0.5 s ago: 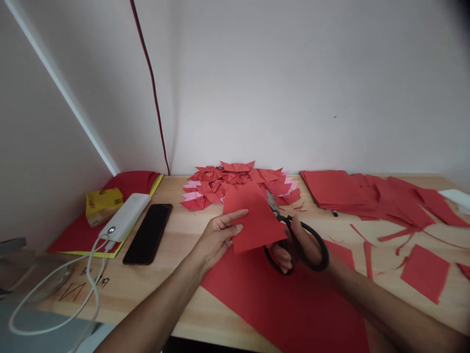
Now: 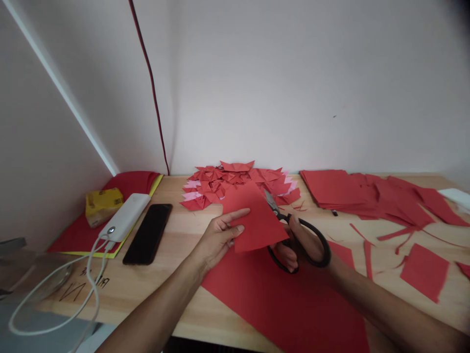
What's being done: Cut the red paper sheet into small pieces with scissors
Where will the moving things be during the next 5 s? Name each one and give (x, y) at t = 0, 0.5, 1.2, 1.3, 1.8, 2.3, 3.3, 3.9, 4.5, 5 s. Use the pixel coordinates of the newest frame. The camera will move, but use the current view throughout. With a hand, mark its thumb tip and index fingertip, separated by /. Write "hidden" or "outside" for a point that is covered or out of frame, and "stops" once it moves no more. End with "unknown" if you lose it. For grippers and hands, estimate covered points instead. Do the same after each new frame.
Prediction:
left hand: (247, 229)/(248, 211) (247, 230)/(247, 212) (248, 233)/(249, 214) (248, 232)/(249, 214) (248, 233)/(250, 215) (249, 234)/(250, 215) (252, 236)/(254, 218) (253, 237)/(255, 219) (252, 235)/(254, 217) (249, 234)/(256, 223)

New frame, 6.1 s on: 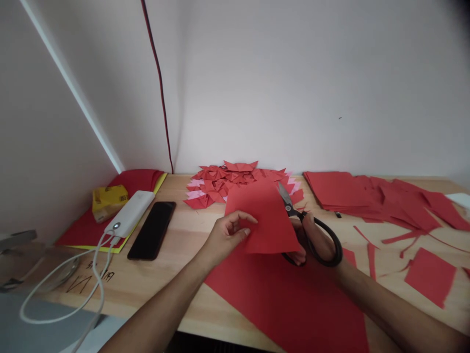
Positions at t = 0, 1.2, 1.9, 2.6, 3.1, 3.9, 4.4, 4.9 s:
black-handled scissors: (300, 227) (298, 229) (297, 231) (300, 230) (300, 230) (297, 218) (301, 215) (303, 215)
left hand: (251, 231)/(255, 224) (249, 234)/(253, 210) (249, 234)/(251, 211) (251, 239)/(255, 216) (252, 241)/(256, 218) (246, 233)/(250, 209) (249, 233)/(251, 213) (250, 235)/(253, 214)
right hand: (306, 212)/(295, 252) (307, 218)/(292, 254) (300, 220)/(300, 262) (305, 217)/(290, 254) (307, 214)/(292, 252) (279, 225)/(290, 234) (286, 219)/(291, 227) (288, 222)/(292, 229)

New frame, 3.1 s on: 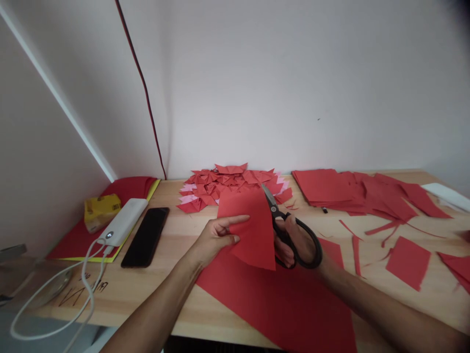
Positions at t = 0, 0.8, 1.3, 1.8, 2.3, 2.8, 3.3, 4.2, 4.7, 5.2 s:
black-handled scissors: (284, 227) (283, 216) (287, 213) (288, 213) (286, 214) (286, 212) (285, 213) (279, 221) stops
small red paper sheet: (248, 225) (248, 221) (250, 225) (250, 227) (251, 222) (253, 217) (250, 220) (246, 229) (244, 223) (224, 213)
left hand: (242, 241)/(246, 218) (236, 234)/(240, 210) (239, 234)/(242, 214) (240, 235)/(243, 215) (239, 231)/(240, 211) (238, 225)/(213, 190) (239, 223)/(243, 216) (222, 213)/(227, 219) (247, 230)/(246, 218) (229, 217)/(227, 207)
right hand: (289, 212)/(279, 249) (267, 224)/(278, 232) (272, 218)/(279, 225) (275, 220)/(279, 227) (272, 222)/(278, 229) (273, 217)/(280, 226) (272, 220)/(279, 226) (268, 228)/(277, 234) (269, 226)/(274, 231) (267, 226)/(274, 237)

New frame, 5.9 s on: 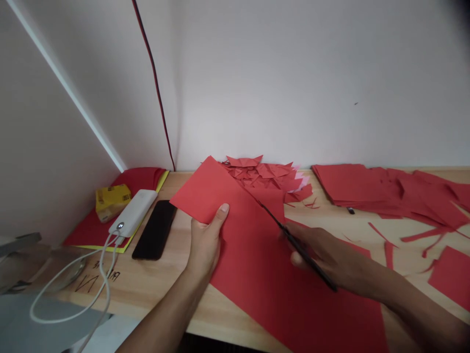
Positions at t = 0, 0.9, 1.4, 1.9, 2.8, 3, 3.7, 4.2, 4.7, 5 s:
black-handled scissors: (295, 243) (300, 220) (302, 220) (308, 227) (306, 238) (306, 238) (303, 237) stops
small red paper sheet: (213, 199) (250, 219) (250, 218) (223, 201) (227, 202) stops
left hand: (226, 205)/(218, 191) (256, 220)/(256, 213) (265, 232)/(263, 220) (244, 215)/(236, 204) (248, 219)/(239, 204) (248, 220)/(241, 209) (249, 219)/(239, 201) stops
right hand: (286, 251)/(295, 252) (279, 227)/(286, 228) (279, 227)/(288, 231) (294, 234)/(304, 236) (289, 242)/(310, 249) (289, 243)/(312, 249) (285, 240)/(318, 247) (287, 245)/(310, 249) (289, 241)/(307, 247) (288, 241)/(306, 246)

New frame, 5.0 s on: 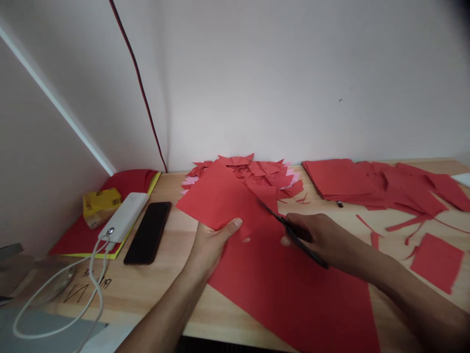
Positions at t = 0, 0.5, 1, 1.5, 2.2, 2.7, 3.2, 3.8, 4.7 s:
small red paper sheet: (220, 203) (220, 202) (222, 204) (227, 206) (226, 206) (227, 206) (235, 208) (235, 208) (242, 211)
left hand: (242, 220)/(232, 201) (243, 219)/(232, 201) (244, 221)/(231, 199) (246, 223)/(235, 202) (247, 223)/(236, 201) (249, 224)/(239, 202) (255, 230)/(244, 205) (254, 228)/(245, 206) (263, 235)/(257, 212)

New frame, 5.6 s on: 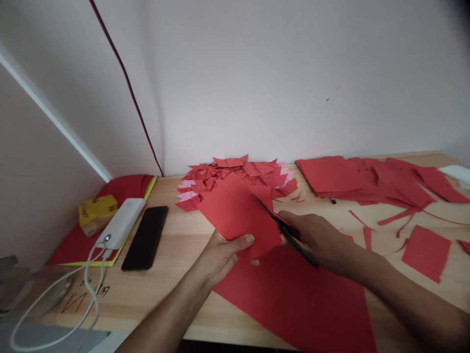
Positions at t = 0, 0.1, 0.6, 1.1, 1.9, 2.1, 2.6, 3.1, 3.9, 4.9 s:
small red paper sheet: (239, 215) (239, 215) (240, 216) (241, 216) (247, 222) (247, 222) (250, 226) stops
left hand: (255, 237)/(254, 224) (256, 239)/(255, 226) (257, 240)/(258, 228) (257, 239)/(258, 226) (264, 245)/(266, 235) (265, 245)/(264, 234) (267, 250)/(268, 234) (267, 247)/(268, 236) (270, 253)/(269, 236) (271, 251)/(271, 235)
right hand: (276, 235)/(285, 237) (278, 232)/(285, 237) (275, 230)/(295, 237) (275, 230)/(291, 237) (276, 229)/(293, 237) (276, 229)/(294, 237) (275, 228)/(292, 232) (274, 228)/(295, 236) (275, 228)/(290, 232) (274, 226)/(295, 235)

